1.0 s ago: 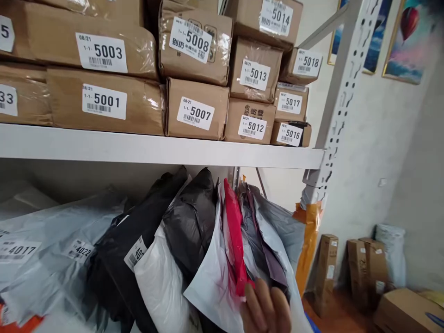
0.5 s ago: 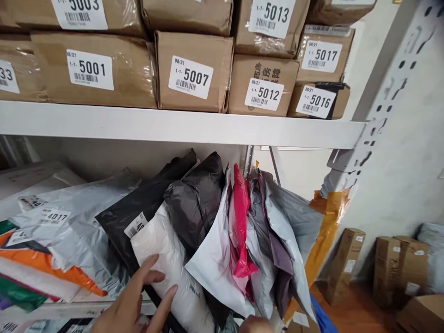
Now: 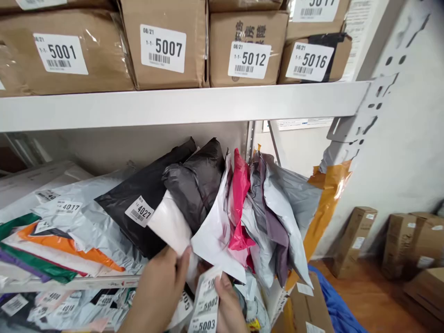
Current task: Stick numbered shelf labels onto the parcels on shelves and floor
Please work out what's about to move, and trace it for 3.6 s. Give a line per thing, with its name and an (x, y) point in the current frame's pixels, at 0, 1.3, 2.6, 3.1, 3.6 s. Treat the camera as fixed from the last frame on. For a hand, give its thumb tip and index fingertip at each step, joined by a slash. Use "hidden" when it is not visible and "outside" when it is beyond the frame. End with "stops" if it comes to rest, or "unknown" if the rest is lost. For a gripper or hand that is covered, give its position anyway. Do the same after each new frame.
strip of numbered labels: (207, 303) (159, 251) (159, 259) (184, 227) (183, 230)
white padded parcel: (173, 231) (177, 219) stops
dark grey plastic parcel: (196, 183) (196, 183) (198, 180) (208, 158) (208, 158)
left hand: (187, 246)/(184, 260) (165, 210)/(158, 215) (154, 204)/(165, 191) (197, 176)/(187, 181) (203, 174)/(195, 177)
right hand: (218, 274)/(207, 268) (175, 222)/(173, 242) (162, 254)/(163, 256) (200, 182)/(198, 189) (202, 177)/(203, 195)

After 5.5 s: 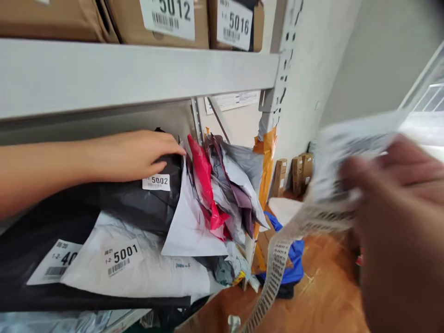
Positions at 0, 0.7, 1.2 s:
strip of numbered labels: hidden (233, 279) (183, 263)
dark grey plastic parcel: (142, 194) (163, 210) (163, 210)
flat pale grey parcel: (189, 227) (209, 216) (178, 191)
left hand: (166, 161)/(180, 157) (199, 199)/(199, 210) (186, 232)/(183, 227)

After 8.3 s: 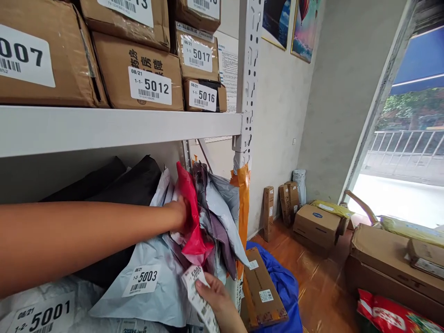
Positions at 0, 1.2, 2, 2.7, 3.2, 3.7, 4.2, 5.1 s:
strip of numbered labels: (200, 296) (180, 282) (194, 280) (202, 286) (189, 285) (197, 290) (236, 300) (208, 279)
bright pink parcel: (192, 217) (177, 204) stops
small grey parcel: (207, 217) (199, 223) (201, 225) (198, 214) stops
purple parcel: (219, 231) (219, 231) (219, 231) (219, 231) (219, 231) (219, 231) (218, 240) (170, 252)
left hand: (181, 236)/(190, 218) (184, 224)/(185, 228) (189, 238)/(194, 213) (188, 247)/(191, 247) (193, 240)/(194, 238) (188, 244)/(196, 242) (207, 235)/(212, 238) (209, 227)/(206, 234)
right hand: (198, 283)/(193, 286) (182, 238)/(177, 243) (189, 267)/(184, 270) (207, 255)/(202, 252) (198, 237)/(193, 238) (194, 259)/(191, 262) (239, 287)/(233, 281) (211, 228)/(212, 244)

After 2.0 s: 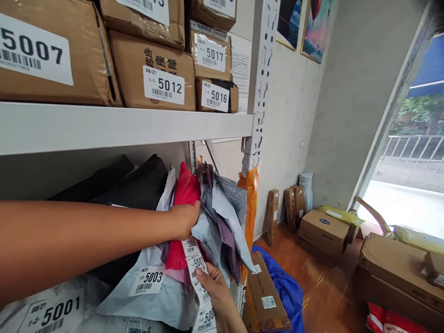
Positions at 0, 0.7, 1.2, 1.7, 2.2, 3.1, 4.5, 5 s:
strip of numbered labels: (198, 282) (207, 289) (194, 286) (201, 292) (242, 306) (213, 282) hidden hidden
small grey parcel: (207, 227) (205, 216) stops
purple parcel: (226, 236) (226, 236) (226, 236) (226, 236) (224, 243) (174, 252) stops
left hand: (193, 239)/(199, 213) (193, 248)/(196, 248) (198, 241)/(199, 239) (192, 245)/(200, 243) (212, 236)/(217, 240) (215, 229)/(211, 235) unknown
right hand: (194, 269)/(189, 271) (212, 257)/(206, 253) (203, 238)/(198, 238) (199, 261)/(196, 263) (245, 293)/(238, 285) (217, 230)/(217, 246) unknown

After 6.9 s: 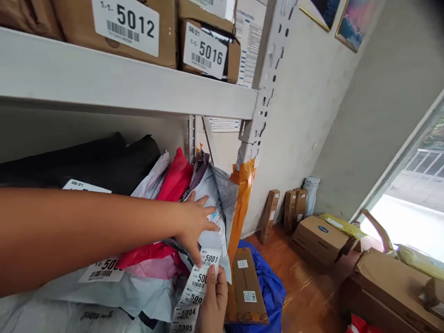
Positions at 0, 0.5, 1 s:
strip of numbered labels: (196, 294) (206, 294) outside
light blue-grey parcel: (212, 213) (203, 193) (203, 193)
left hand: (197, 254)/(218, 224) (191, 255)/(208, 249) outside
right hand: (214, 263)/(206, 262) (227, 246)/(223, 241) outside

